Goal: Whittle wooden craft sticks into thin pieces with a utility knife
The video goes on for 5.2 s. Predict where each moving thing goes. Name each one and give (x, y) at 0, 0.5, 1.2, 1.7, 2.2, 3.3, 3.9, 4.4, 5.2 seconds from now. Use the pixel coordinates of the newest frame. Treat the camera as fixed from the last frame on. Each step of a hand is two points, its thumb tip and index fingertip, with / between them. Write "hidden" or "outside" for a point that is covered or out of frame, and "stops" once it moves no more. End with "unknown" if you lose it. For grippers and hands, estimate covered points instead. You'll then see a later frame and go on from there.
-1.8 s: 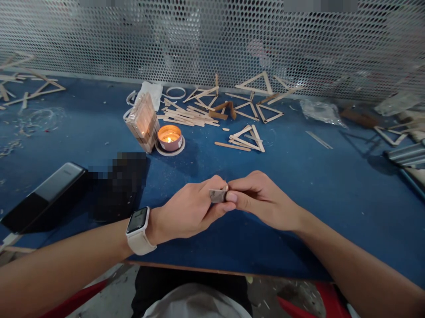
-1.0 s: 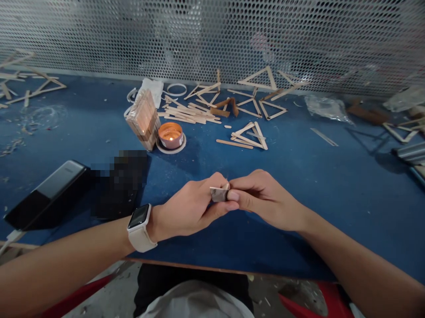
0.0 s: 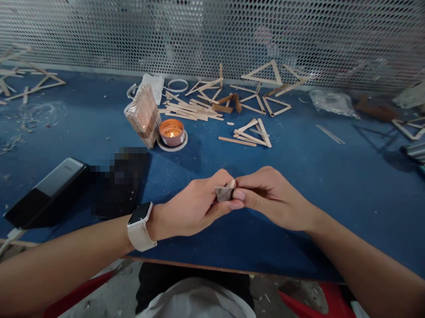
right hand: (229, 195)/(246, 210) (229, 195)/(243, 210) (229, 195)/(244, 210) (229, 195)/(244, 209) (228, 193)/(248, 206) (229, 193)/(249, 208) (229, 204)/(240, 211) (229, 204)/(238, 211) (229, 199)/(239, 211)

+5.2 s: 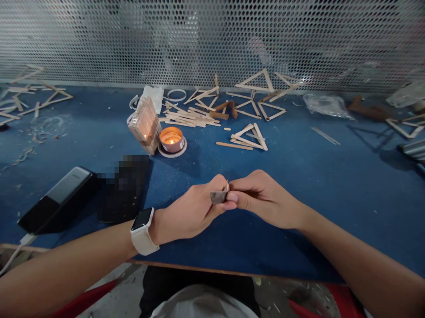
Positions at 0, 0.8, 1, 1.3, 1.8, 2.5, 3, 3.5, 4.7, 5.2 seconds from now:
yellow and black utility knife: (223, 197) (223, 200) (223, 199) (223, 197) (223, 199) (251, 232) (249, 157) (282, 144) (261, 152) (258, 155)
craft stick with angled tip: (226, 188) (225, 189) (226, 189) (226, 189) (226, 189) (228, 226) (231, 202) (230, 195) (196, 177) (196, 177)
left hand: (238, 202)/(221, 202) (237, 206)/(223, 202) (237, 204)/(223, 202) (236, 202)/(223, 203) (237, 204)/(222, 202) (240, 243)/(225, 235) (237, 210)/(231, 208) (231, 202)/(230, 198) unknown
right hand: (224, 201)/(235, 213) (224, 207)/(233, 214) (223, 204)/(232, 214) (223, 199)/(235, 213) (223, 204)/(234, 213) (254, 235)/(234, 219) (242, 157)/(230, 148) (254, 142)/(249, 132) (240, 151)/(237, 148) (239, 153)/(236, 150)

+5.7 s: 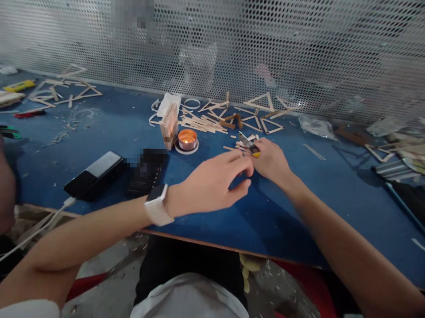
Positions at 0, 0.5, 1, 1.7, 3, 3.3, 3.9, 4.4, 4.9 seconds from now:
yellow and black utility knife: (253, 148) (252, 149) (260, 160) (271, 169) (265, 177) (263, 179) (265, 178) (264, 177) (262, 180)
craft stick with rounded ends: (232, 148) (233, 151) (228, 161) (233, 164) (220, 181) (218, 181) (216, 182) (218, 180) (223, 168)
right hand: (245, 153)/(246, 152) (245, 154)/(246, 155) (236, 163)/(237, 160) (245, 165)/(242, 161) (239, 172)/(237, 167) stops

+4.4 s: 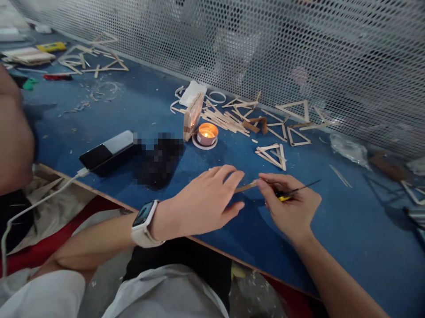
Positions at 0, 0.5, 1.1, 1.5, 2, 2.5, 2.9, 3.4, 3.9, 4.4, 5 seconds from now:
yellow and black utility knife: (290, 193) (287, 196) (292, 196) (297, 194) (292, 193) (265, 193) (261, 198) (258, 203) (259, 204) (259, 206) (262, 191)
craft stick with rounded ends: (244, 187) (250, 180) (255, 187) (256, 187) (255, 184) (246, 166) (245, 166) (246, 168) (248, 168) (251, 168) (253, 177)
left hand: (241, 203)/(246, 179) (251, 186)/(248, 187) (251, 189)/(247, 197) (252, 189)/(249, 198) (254, 184)/(250, 195) (246, 166)/(247, 178) (244, 168)/(244, 177) (247, 171)/(245, 180) (248, 172)/(246, 180) (249, 173)/(246, 182) (249, 183)/(256, 185)
right hand: (258, 182)/(258, 176) (258, 181)/(258, 177) (259, 185)/(252, 187) (262, 184)/(254, 188) (261, 181)/(258, 188) (247, 186)/(246, 185) (257, 180)/(248, 192) (256, 183)/(243, 190) (255, 187)/(242, 191) (255, 190)/(244, 192) (255, 191)/(256, 199)

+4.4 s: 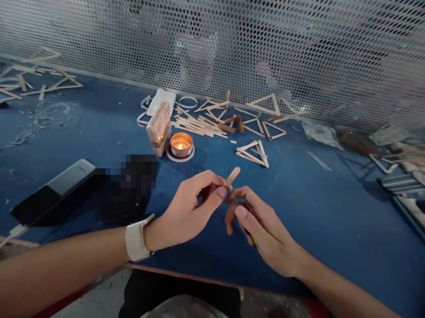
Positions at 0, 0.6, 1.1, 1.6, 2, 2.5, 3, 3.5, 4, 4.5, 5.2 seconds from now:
yellow and black utility knife: (245, 224) (245, 204) (243, 201) (242, 201) (243, 203) (243, 203) (242, 208) (244, 209) (241, 206) stops
craft stick with rounded ends: (228, 181) (232, 190) (229, 191) (229, 191) (233, 191) (232, 191) (235, 199) (233, 199) (232, 196) (231, 195) (229, 193)
left hand: (227, 188)/(226, 198) (230, 198)/(237, 199) (231, 196)/(229, 208) (230, 196)/(231, 205) (234, 203)/(227, 210) (237, 207)/(230, 218) (233, 208)/(234, 223) (232, 209)/(236, 222) (231, 206)/(233, 216) stops
right hand: (237, 206)/(227, 208) (237, 207)/(241, 212) (239, 204)/(234, 201) (237, 204)/(233, 203) (239, 204)/(233, 205) (238, 205)/(234, 209) (238, 211)/(234, 216) (242, 214)/(237, 214) (237, 208)/(234, 212) (241, 211)/(237, 212) (238, 208)/(238, 213)

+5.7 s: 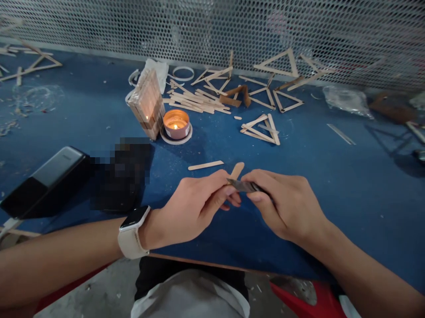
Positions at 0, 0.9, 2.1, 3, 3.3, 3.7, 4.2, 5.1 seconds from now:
yellow and black utility knife: (252, 187) (249, 197) (257, 194) (252, 192) (248, 192) stops
craft stick with rounded ends: (234, 175) (237, 186) (237, 183) (241, 181) (238, 181) (240, 179) (241, 182) (238, 186)
left hand: (235, 189)/(239, 204) (236, 197)/(238, 213) (235, 197)/(238, 213) (237, 195)/(240, 211) (237, 194)/(236, 210) (237, 193)/(238, 207) (240, 198)/(238, 213) (239, 198)/(239, 214)
right hand: (247, 192)/(244, 196) (240, 201)/(238, 202) (247, 199)/(245, 200) (241, 198)/(243, 198) (241, 196)/(243, 199) (237, 195)/(240, 196) (242, 198)/(242, 200) (239, 195)/(238, 205)

